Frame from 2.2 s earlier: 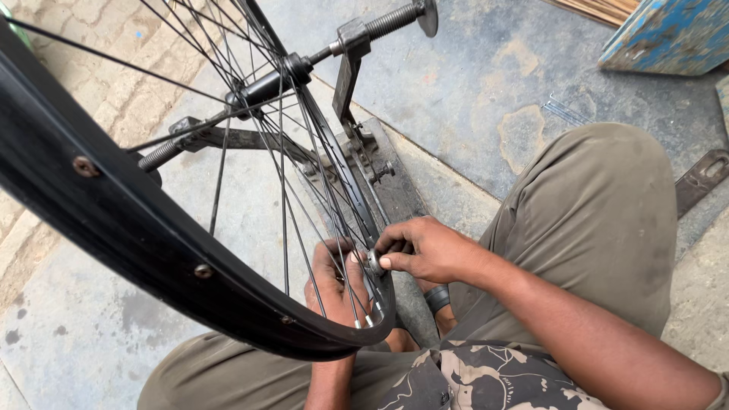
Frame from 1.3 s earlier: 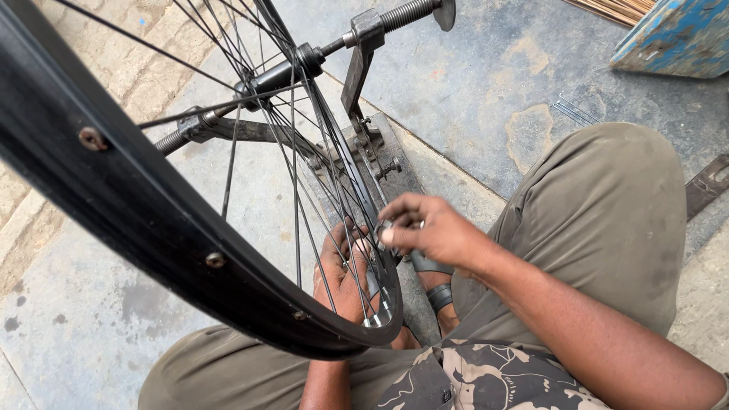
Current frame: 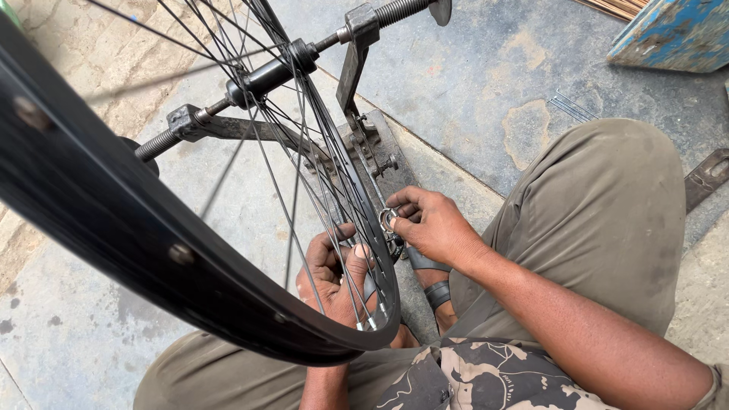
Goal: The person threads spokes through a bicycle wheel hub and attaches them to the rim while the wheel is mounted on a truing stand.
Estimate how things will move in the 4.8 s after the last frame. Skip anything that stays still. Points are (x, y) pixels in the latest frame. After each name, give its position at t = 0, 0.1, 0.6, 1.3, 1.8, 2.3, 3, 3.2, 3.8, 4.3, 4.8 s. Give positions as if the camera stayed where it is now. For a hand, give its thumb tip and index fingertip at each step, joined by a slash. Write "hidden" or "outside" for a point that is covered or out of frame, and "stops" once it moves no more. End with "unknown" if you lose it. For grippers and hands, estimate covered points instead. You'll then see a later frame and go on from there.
black spoked bicycle wheel: (270, 75) (270, 75) (266, 79) (275, 81) (283, 70) (296, 80) (284, 76) (284, 77) (290, 76) (282, 74) (282, 73)
round metal spoke wrench: (388, 220) (386, 224) (381, 224) (399, 194) (399, 189) (404, 190) stops
left hand: (362, 249)/(351, 232) (362, 248)/(350, 232) (358, 253)/(346, 235) (280, 277)/(280, 270) (287, 302)/(278, 286) (269, 319)/(248, 298) (394, 328)/(370, 295) (392, 330)/(365, 294) (353, 339)/(333, 313) (391, 308)/(364, 278) (393, 300)/(369, 273)
right hand: (393, 224)/(392, 206) (391, 228)/(390, 210) (383, 228)/(385, 212) (406, 196)/(403, 180) (408, 193)/(405, 177) (412, 193)/(411, 177) stops

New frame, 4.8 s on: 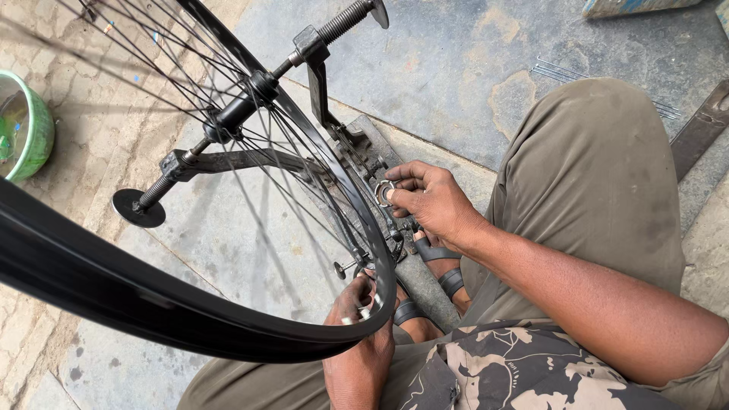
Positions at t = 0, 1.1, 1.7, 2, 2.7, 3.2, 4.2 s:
round metal spoke wrench: (384, 192) (381, 194) (386, 197) (368, 229) (364, 244) (360, 252) (360, 265)
left hand: (387, 301)/(361, 279) (306, 232)/(296, 213) (342, 216)/(311, 180) (330, 231)/(310, 203) (316, 238)/(320, 223) (353, 241)/(358, 241) (367, 261)/(355, 259)
right hand: (391, 196)/(389, 179) (387, 195)/(384, 177) (391, 197)/(388, 183) (371, 234)/(369, 215) (366, 247)/(362, 232) (363, 254)/(359, 239) (363, 234)/(363, 224)

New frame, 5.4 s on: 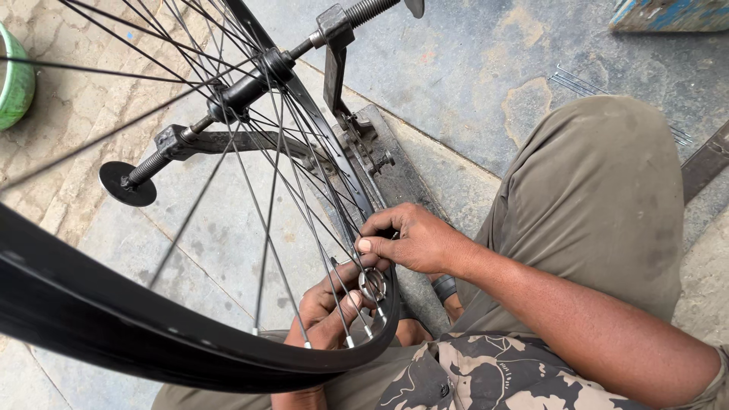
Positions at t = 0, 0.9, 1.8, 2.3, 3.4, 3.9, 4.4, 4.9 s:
black spoked bicycle wheel: (247, 89) (249, 87) (252, 87) (245, 89) (246, 88) (245, 95) (234, 98) (240, 95)
round metal spoke wrench: (372, 285) (370, 301) (378, 248) (377, 246) (369, 256) (369, 276) (362, 279) (349, 271)
left hand: (362, 291)/(372, 261) (365, 311)/(376, 284) (354, 264)/(357, 245) (361, 251)/(355, 244) (356, 243)/(362, 241) (365, 272)/(366, 256) (367, 266)/(349, 262) (342, 262)/(345, 268)
right hand: (362, 245)/(361, 249) (363, 260)/(363, 263) (374, 244)/(372, 238) (376, 243)/(373, 234) (373, 260)/(368, 245) (362, 255)/(362, 230) (371, 287)/(355, 237) (372, 271)/(363, 239)

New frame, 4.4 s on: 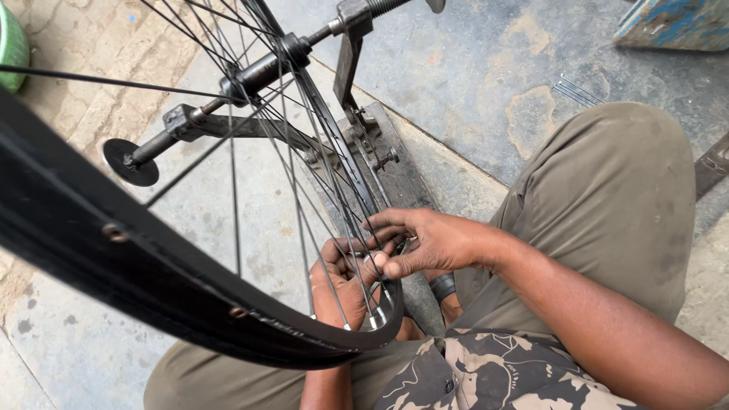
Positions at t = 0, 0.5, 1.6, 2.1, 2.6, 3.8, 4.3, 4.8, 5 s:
round metal spoke wrench: (376, 266) (365, 257) (382, 256) (375, 256) (380, 259) (385, 247) (376, 268) (383, 276) (382, 273)
left hand: (382, 254)/(363, 249) (359, 247)/(360, 253) (369, 239)/(367, 239) (379, 255)/(369, 238) (387, 260)/(382, 244) (381, 247)/(366, 232) (365, 262)/(368, 249) (375, 278)/(376, 259) (380, 275)/(383, 256)
right hand: (387, 274)/(370, 225) (386, 259)/(377, 227) (389, 254)/(380, 243) (385, 250)/(386, 243) (391, 262)/(390, 261) (387, 238)/(393, 231) (392, 248)/(394, 241) stops

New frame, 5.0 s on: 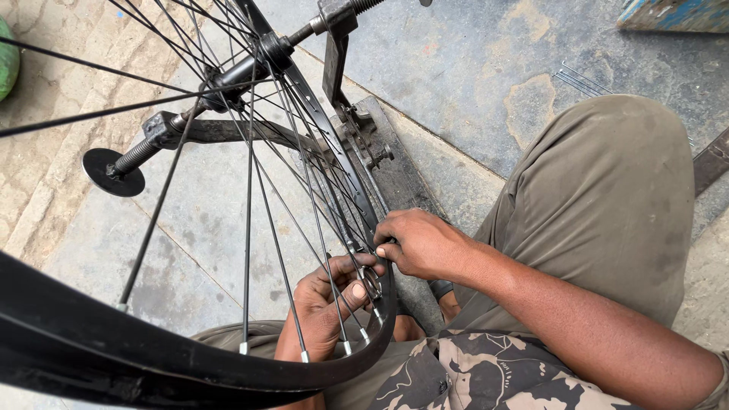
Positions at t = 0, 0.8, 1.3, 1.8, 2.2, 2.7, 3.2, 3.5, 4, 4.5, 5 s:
black spoked bicycle wheel: (243, 75) (243, 72) (246, 75) (241, 77) (247, 71) (237, 77) (245, 92) (229, 101) (234, 104) (239, 96) (246, 83)
round metal spoke wrench: (368, 282) (347, 248) (359, 294) (372, 304) (369, 303) (368, 298) (361, 305) (327, 336) outside outside hidden
left hand: (365, 285)/(369, 264) (345, 251)/(338, 248) (362, 291)/(361, 270) (374, 296)/(377, 276) (354, 309)/(376, 280) (385, 296)/(361, 296) (355, 318)/(339, 299) (244, 330)/(235, 305) (278, 346)/(257, 338) (305, 356)/(285, 344) (385, 322)/(361, 284)
right hand: (380, 253)/(383, 247) (378, 256)/(377, 245) (367, 245)/(380, 240) (369, 244)/(380, 239) (369, 248)/(382, 244) (368, 245)/(375, 238) (378, 226)/(383, 216) (385, 212)/(388, 206) (388, 214)/(393, 206) stops

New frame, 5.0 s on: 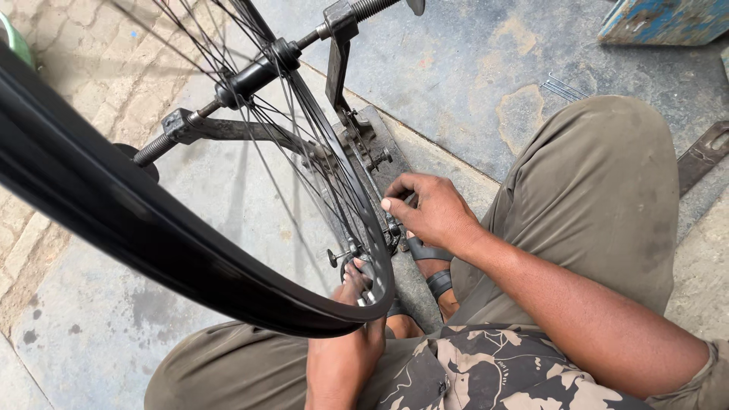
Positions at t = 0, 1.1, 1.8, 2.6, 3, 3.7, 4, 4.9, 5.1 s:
black spoked bicycle wheel: (256, 75) (255, 83) (256, 78) (258, 75) (264, 77) (262, 77) (264, 75) (270, 74) (273, 68)
left hand: (381, 304)/(359, 267) (392, 316)/(369, 295) (409, 335)/(396, 306) (363, 324)/(358, 294) (312, 299)/(313, 287) (358, 333)/(355, 310) (381, 320)/(374, 303) (362, 323)/(351, 300) (388, 303)/(383, 285)
right hand: (385, 203)/(392, 196) (397, 200)/(416, 205) (392, 293)/(392, 309) (400, 317)/(401, 309) (414, 311)/(397, 303) (411, 322)/(402, 316) stops

